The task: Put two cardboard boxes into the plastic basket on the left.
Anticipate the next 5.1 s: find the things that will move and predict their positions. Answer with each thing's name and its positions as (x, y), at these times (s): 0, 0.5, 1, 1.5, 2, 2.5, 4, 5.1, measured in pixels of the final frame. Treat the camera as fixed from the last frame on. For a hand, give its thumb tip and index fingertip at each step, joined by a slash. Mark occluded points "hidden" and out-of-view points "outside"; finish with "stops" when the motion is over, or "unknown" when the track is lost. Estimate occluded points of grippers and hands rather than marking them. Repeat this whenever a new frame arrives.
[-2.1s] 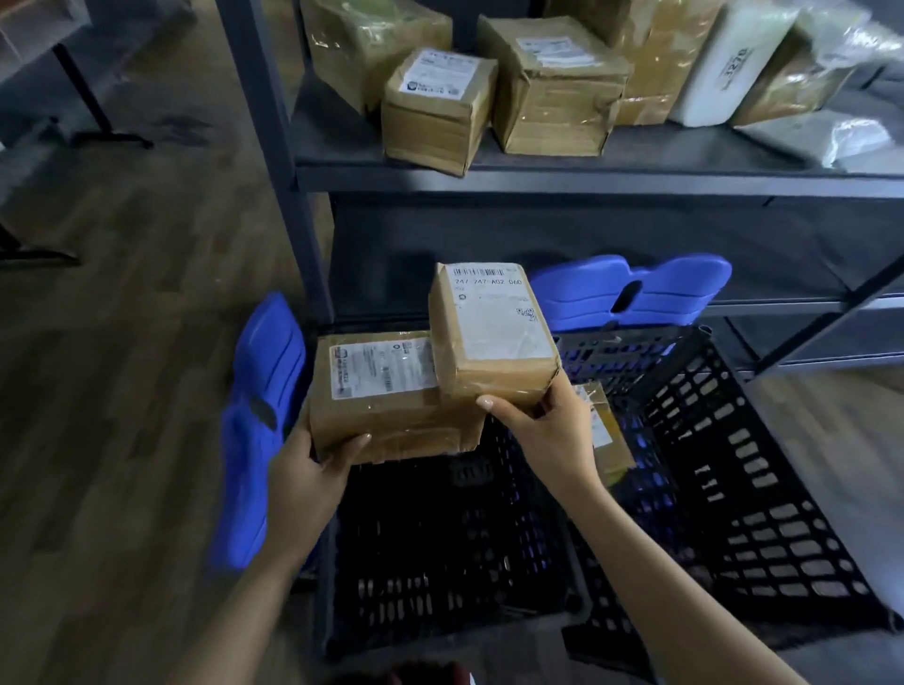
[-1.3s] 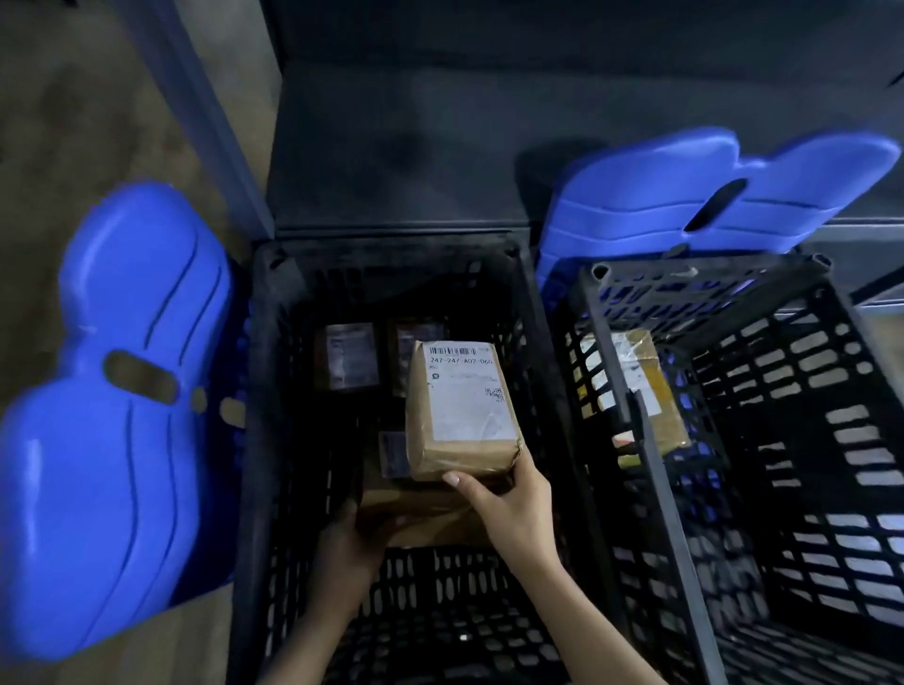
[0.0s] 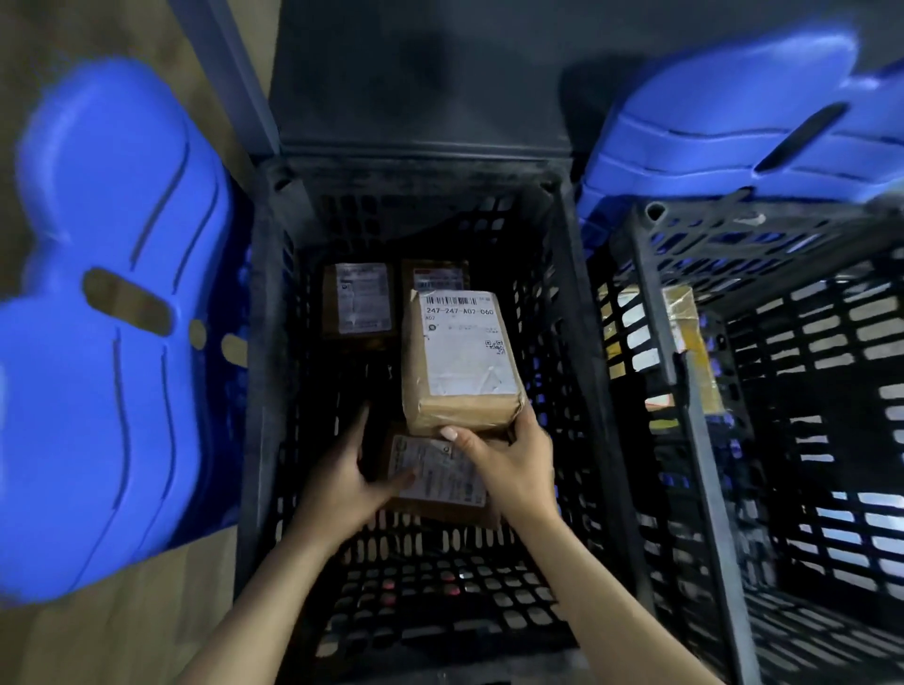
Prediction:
small cardboard box with large white label: (460, 360) hidden hidden (490, 357) (473, 347) (472, 336) (292, 381) (325, 376)
left hand: (415, 470)/(378, 398) (441, 342)/(445, 335) (441, 366)/(415, 302) (434, 385)/(418, 340) (400, 397)/(371, 361) (395, 401)/(374, 375) (374, 440)/(350, 417) (381, 438)/(370, 418)
right hand: (443, 427)/(492, 376) (449, 408)/(524, 314) (486, 379)/(476, 349) (459, 397)/(472, 342) (484, 385)/(487, 364) (489, 385)/(494, 375) (368, 426)/(372, 422) (376, 409)/(382, 399)

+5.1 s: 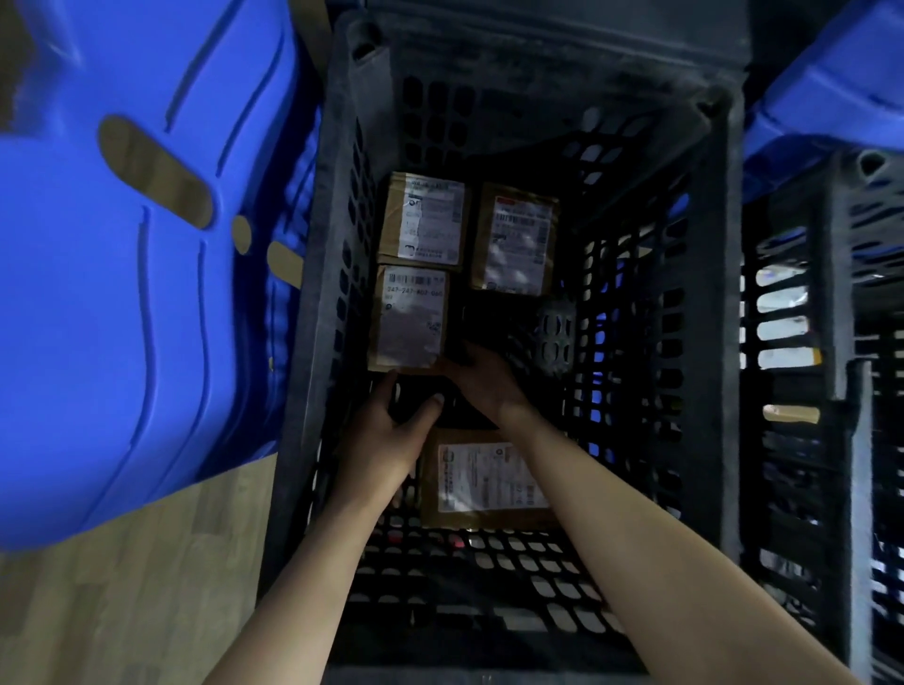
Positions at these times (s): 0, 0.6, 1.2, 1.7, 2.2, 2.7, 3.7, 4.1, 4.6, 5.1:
flat cardboard box with orange-logo label: (483, 479) (483, 479) (507, 488) (507, 478) (574, 455) (624, 476) (565, 374) (588, 387) (581, 409) (536, 392)
left hand: (437, 393)/(426, 367) (480, 437)/(446, 401) (460, 456)/(451, 435) (458, 445)/(449, 427) (476, 371)/(442, 304) (537, 422)/(494, 342) (501, 363)/(492, 347) (525, 403)/(522, 370) (509, 423)/(456, 362) (503, 430)/(492, 385)
right hand: (428, 355)/(433, 345) (519, 415)/(547, 386) (531, 454)/(555, 441) (529, 441)/(538, 441) (582, 350)/(608, 374) (560, 296)/(584, 259) (563, 416)/(547, 408) (577, 427)/(565, 429) (588, 451)/(577, 444) (546, 425)/(540, 424)

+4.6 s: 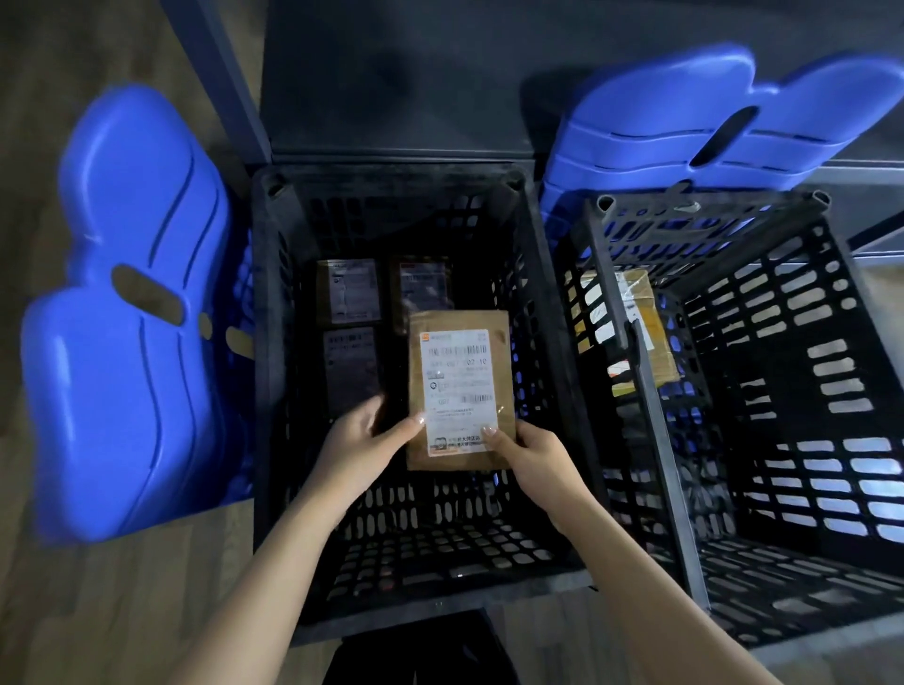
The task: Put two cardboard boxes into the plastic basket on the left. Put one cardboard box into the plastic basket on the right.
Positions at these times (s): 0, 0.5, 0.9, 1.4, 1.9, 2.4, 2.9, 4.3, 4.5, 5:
flat cardboard box with orange-logo label: (460, 390) (445, 396) (432, 385) (421, 380) (421, 382) (414, 377) stops
left hand: (420, 414)/(382, 387) (427, 429)/(416, 400) (417, 420)/(406, 404) (411, 417)/(411, 390) (407, 417)/(409, 395) (419, 351)/(391, 322) (489, 218)/(442, 149) outside outside outside
right hand: (483, 423)/(479, 423) (464, 421)/(465, 426) (449, 405)/(458, 408) (437, 407)/(436, 404) (436, 405)/(441, 390) (458, 347)/(488, 314) (597, 235)/(638, 193) outside outside outside

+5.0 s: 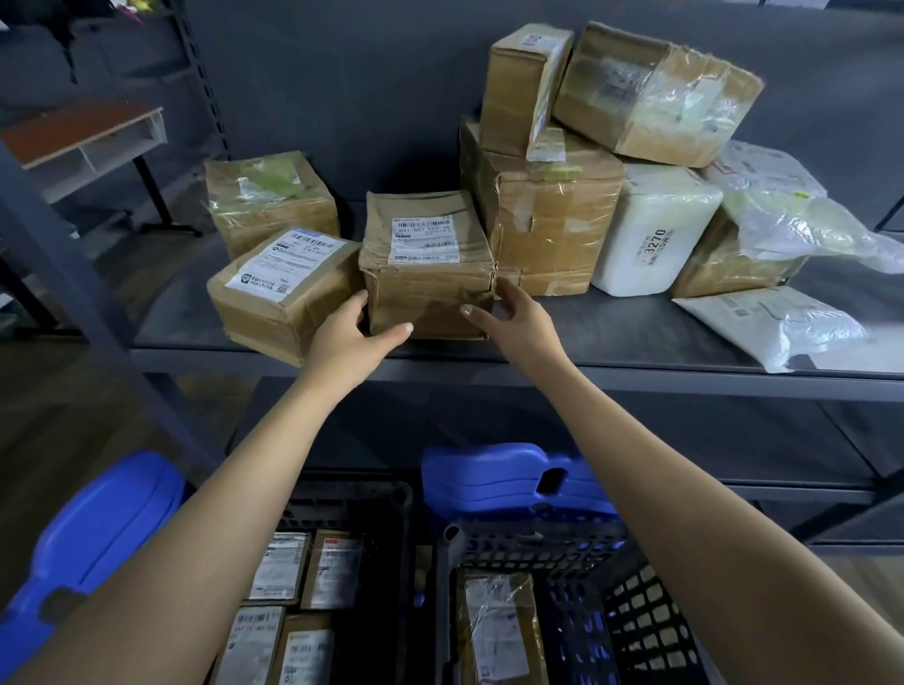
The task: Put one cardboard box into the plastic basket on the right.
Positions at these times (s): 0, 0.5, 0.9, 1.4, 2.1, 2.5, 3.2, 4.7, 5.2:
large crumpled cardboard box: (427, 263) (427, 260) (429, 268) (454, 335) (545, 604) (557, 637) (623, 674) outside outside
left hand: (408, 321)/(376, 284) (410, 295)/(394, 284) (403, 303)/(391, 293) (426, 400)/(397, 405) outside outside outside/(547, 660) outside outside
right hand: (463, 305)/(493, 278) (452, 302)/(467, 289) (457, 314)/(466, 304) (495, 406)/(514, 412) outside outside outside outside outside

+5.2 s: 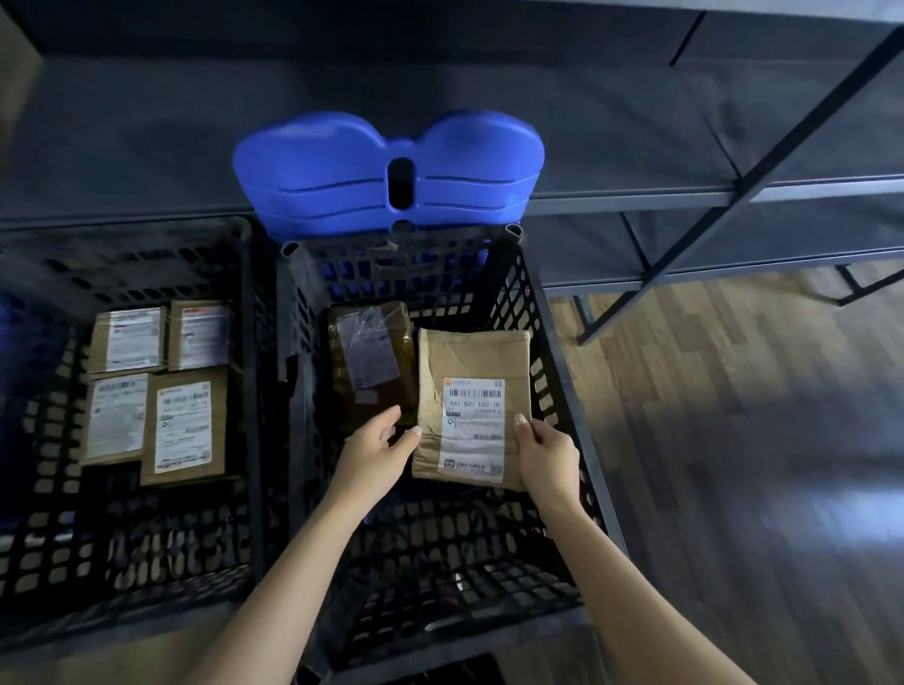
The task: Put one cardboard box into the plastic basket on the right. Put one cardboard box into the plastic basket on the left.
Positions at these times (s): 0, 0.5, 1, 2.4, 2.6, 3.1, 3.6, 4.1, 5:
large crumpled cardboard box: (473, 407) (457, 339) (459, 327) (456, 346) (456, 347) (456, 357) stops
left hand: (419, 425)/(397, 400) (433, 374)/(412, 358) (441, 368)/(433, 354) (446, 383)/(421, 348) (451, 383)/(421, 349) (441, 366)/(414, 336) (390, 244)/(344, 192) (370, 77)/(282, 1) outside
right hand: (522, 417)/(517, 447) (509, 344)/(498, 369) (509, 326)/(497, 342) (493, 358)/(496, 365) (490, 355)/(502, 357) (477, 351)/(486, 331) (449, 237)/(487, 195) (485, 46)/(538, 7) outside

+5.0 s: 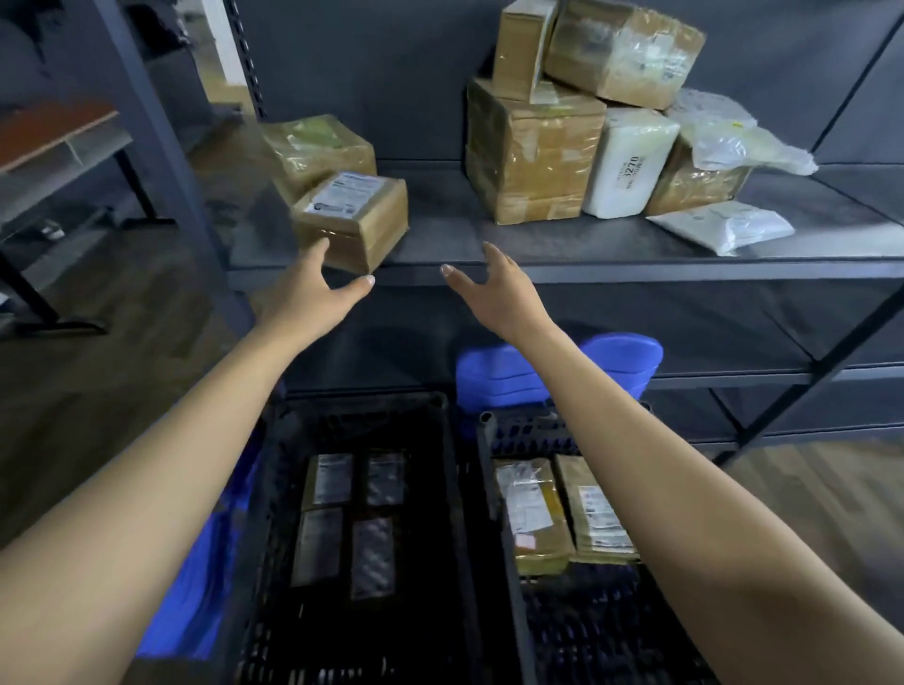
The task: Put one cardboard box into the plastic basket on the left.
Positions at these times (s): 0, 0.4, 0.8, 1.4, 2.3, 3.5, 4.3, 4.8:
cardboard box with blue-topped label: (350, 219) (350, 219) (350, 219) (358, 215) (367, 348) (363, 485) (373, 502) (378, 528)
left hand: (371, 270)/(321, 231) (309, 248)/(271, 215) (316, 239)/(283, 210) (337, 241)/(318, 216) (340, 405)/(318, 366) (332, 532)/(318, 490) (340, 531)/(333, 499) (344, 549)/(341, 524)
right hand: (444, 264)/(486, 240) (367, 259)/(419, 234) (342, 250)/(377, 219) (349, 253)/(385, 211) (362, 419)/(399, 338) (365, 537)/(402, 470) (378, 529)/(401, 495) (385, 549)/(398, 527)

